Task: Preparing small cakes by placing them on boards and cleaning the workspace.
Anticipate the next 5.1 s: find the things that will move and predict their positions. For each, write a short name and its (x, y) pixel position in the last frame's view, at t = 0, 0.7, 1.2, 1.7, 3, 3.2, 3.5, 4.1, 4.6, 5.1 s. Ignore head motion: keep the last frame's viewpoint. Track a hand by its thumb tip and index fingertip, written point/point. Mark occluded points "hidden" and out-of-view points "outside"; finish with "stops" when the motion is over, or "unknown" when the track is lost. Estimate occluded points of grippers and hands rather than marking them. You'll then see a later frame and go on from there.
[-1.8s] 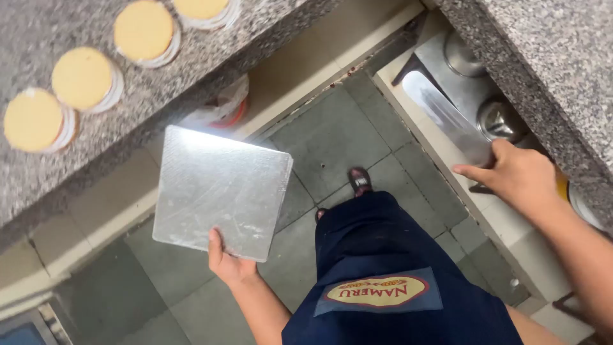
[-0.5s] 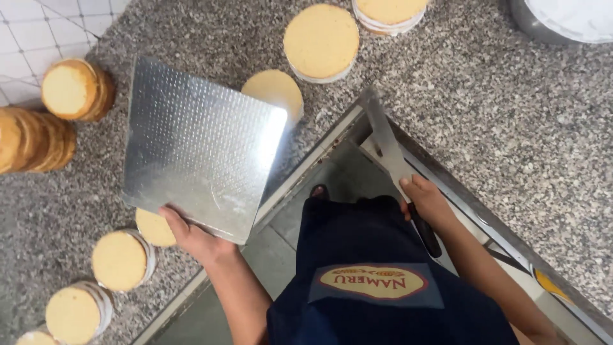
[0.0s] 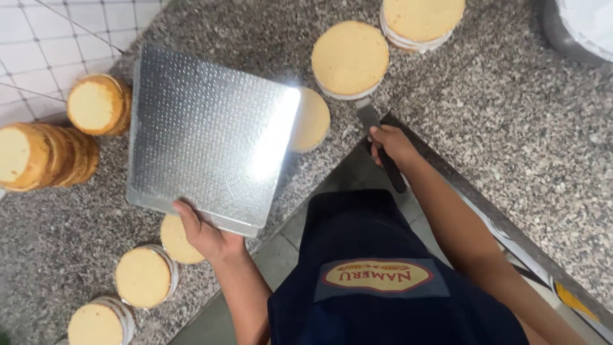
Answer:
square silver cake board: (213, 139) (198, 150) (201, 154) (261, 118) (366, 113) (378, 115) (387, 109) (431, 112) (450, 113) (498, 111)
square silver cake board: (209, 147) (197, 162) (200, 165) (261, 130) (362, 119) (374, 122) (379, 119) (409, 119) (428, 118) (468, 115)
long palette knife with black handle: (372, 123) (367, 111) (367, 109) (380, 128) (409, 179) (412, 185) (415, 179) (434, 189) (456, 169) (514, 327)
round cream-layered sponge cake: (350, 60) (348, 57) (345, 51) (341, 50) (389, 116) (398, 118) (402, 106) (436, 109) (452, 108) (503, 103)
left hand: (175, 207)/(184, 180) (181, 206)/(188, 183) (193, 203)/(191, 182) (263, 167)/(260, 146) (348, 171)/(350, 151) (356, 171)/(360, 159) (352, 157)/(361, 141) (373, 151)/(383, 132) (393, 137)/(404, 124) (435, 131)/(449, 118)
right hand: (373, 127)/(372, 142) (372, 123)/(371, 136) (376, 125)/(372, 139) (393, 145)/(389, 158) (417, 188)/(411, 200) (420, 192)/(413, 206) (420, 192)/(416, 206) (434, 200)/(427, 214) (449, 210)/(462, 179) outside

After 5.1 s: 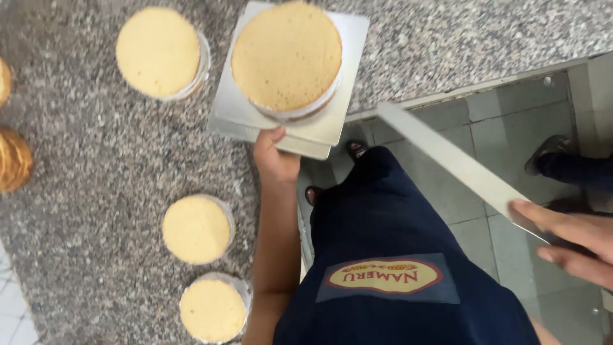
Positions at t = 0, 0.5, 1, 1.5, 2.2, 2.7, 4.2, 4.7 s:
square silver cake board: (290, 75) (385, 36) outside outside outside stops
square silver cake board: (283, 92) (405, 23) outside outside outside outside (250, 217) (225, 236)
long palette knife with black handle: (484, 184) (590, 2) outside outside outside outside (284, 70) (221, 71)
round cream-layered sponge cake: (287, 60) (385, 26) outside outside outside stops
left hand: (279, 130)/(277, 106) (403, 61)/(398, 41) outside outside outside outside (300, 240)/(277, 228) (275, 253)/(274, 251)
right hand: (536, 250)/(509, 202) (565, 59)/(599, 22) (553, 40)/(571, 13) (554, 33)/(567, 14) (561, 28)/(575, 9) (563, 29)/(576, 8) (293, 70)/(307, 74) (232, 71)/(241, 77)

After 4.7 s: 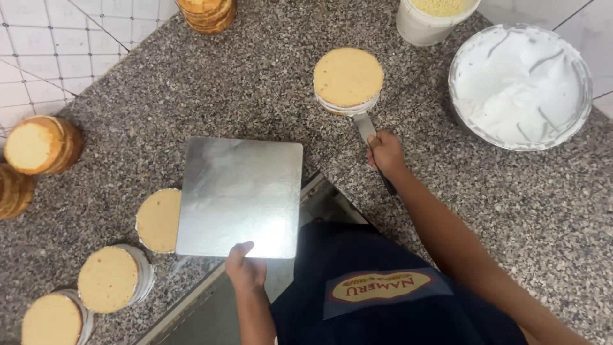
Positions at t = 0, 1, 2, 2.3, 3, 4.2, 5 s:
square silver cake board: (240, 197) (328, 143) (348, 153) (351, 153) (358, 151) (366, 152) (421, 188)
long palette knife with black handle: (366, 129) (381, 188) (386, 202) (388, 202) (392, 198) (407, 199) (500, 228)
round cream-layered sponge cake: (348, 81) (350, 126) (347, 144) (351, 144) (359, 142) (366, 140) (427, 184)
left hand: (246, 246)/(247, 244) (320, 190)/(327, 176) (333, 197)/(343, 179) (334, 196)/(344, 179) (341, 192)/(351, 175) (347, 182)/(358, 167) (384, 212)/(393, 208)
right hand: (371, 137)/(369, 145) (392, 202)/(389, 211) (397, 216)/(395, 223) (400, 216)/(396, 221) (395, 223)/(401, 218) (412, 221)/(422, 218) (509, 280)/(513, 248)

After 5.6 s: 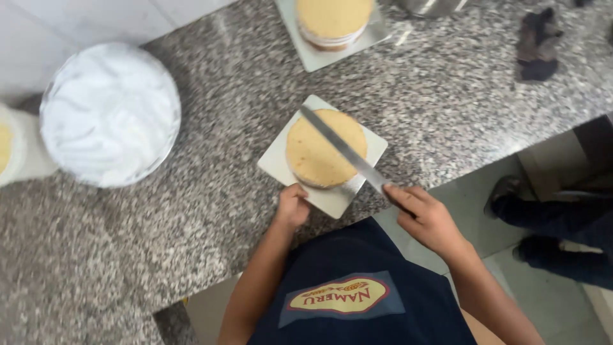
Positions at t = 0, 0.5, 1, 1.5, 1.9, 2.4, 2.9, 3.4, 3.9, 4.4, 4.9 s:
square silver cake board: (323, 156) (382, 120) (382, 120) (373, 110) (365, 97) (368, 93) stops
long palette knife with black handle: (364, 168) (455, 170) (463, 140) (452, 109) (457, 93) (460, 88) (461, 83) (465, 85) (380, 105) (394, 116) (403, 109)
round cream-layered sponge cake: (327, 149) (386, 114) (386, 114) (377, 104) (369, 92) (372, 87) stops
left hand: (304, 193)/(312, 178) (384, 175)/(399, 171) (329, 150)/(326, 140) (332, 151)/(329, 146) (337, 148)/(328, 136) (343, 144)/(337, 133) (345, 142)/(340, 132) (338, 145)/(337, 136) stops
right hand: (401, 215)/(386, 188) (448, 188)/(454, 161) (441, 169)/(444, 152) (436, 141)/(437, 118) (436, 118)/(441, 100) (440, 110)/(445, 92) (443, 105)/(449, 86) (444, 119)/(457, 91) (405, 138)/(397, 114) (420, 155)/(413, 129) (416, 159)/(412, 137)

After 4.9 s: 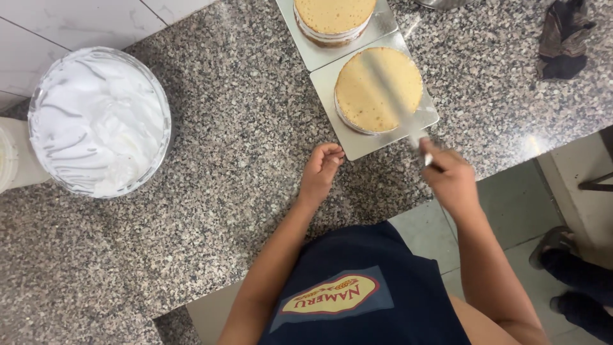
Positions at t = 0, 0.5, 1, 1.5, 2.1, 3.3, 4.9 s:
long palette knife with black handle: (407, 120) (420, 111) (395, 122) (382, 120) (383, 148) (583, 95) (300, 145)
dark crumpled cloth: (564, 40) (564, 40) (564, 40) (564, 40) (564, 40) (564, 40) (325, 161)
left hand: (336, 159)/(337, 147) (331, 156)/(332, 144) (304, 153)/(305, 141) (253, 163)/(249, 156) (258, 163)/(255, 155) (265, 164)/(261, 158) (253, 177)/(266, 180)
right hand: (420, 174)/(416, 151) (423, 165)/(427, 138) (398, 152)/(399, 119) (380, 154)/(381, 115) (396, 190)/(397, 165) (555, 95)/(556, 98) (328, 237)/(318, 234)

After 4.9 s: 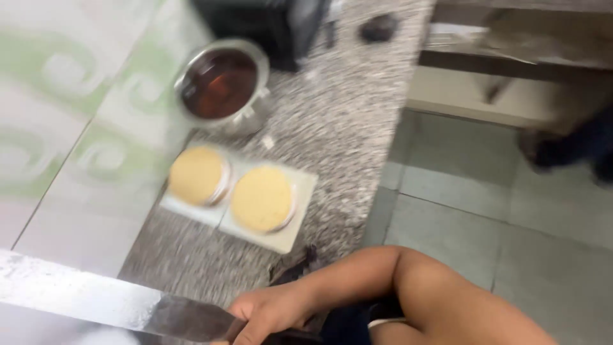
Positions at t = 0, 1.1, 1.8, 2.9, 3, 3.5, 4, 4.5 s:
long palette knife with black handle: (158, 314) outside (309, 335) (290, 284) (289, 285) (286, 287) outside outside
dark crumpled cloth: (295, 265) outside outside outside outside outside outside outside
left hand: (251, 334)/(265, 326) outside outside outside outside outside outside outside
right hand: outside outside (323, 332)/(326, 320) (329, 287)/(343, 291) (328, 288)/(339, 293) (323, 293)/(337, 294) outside outside

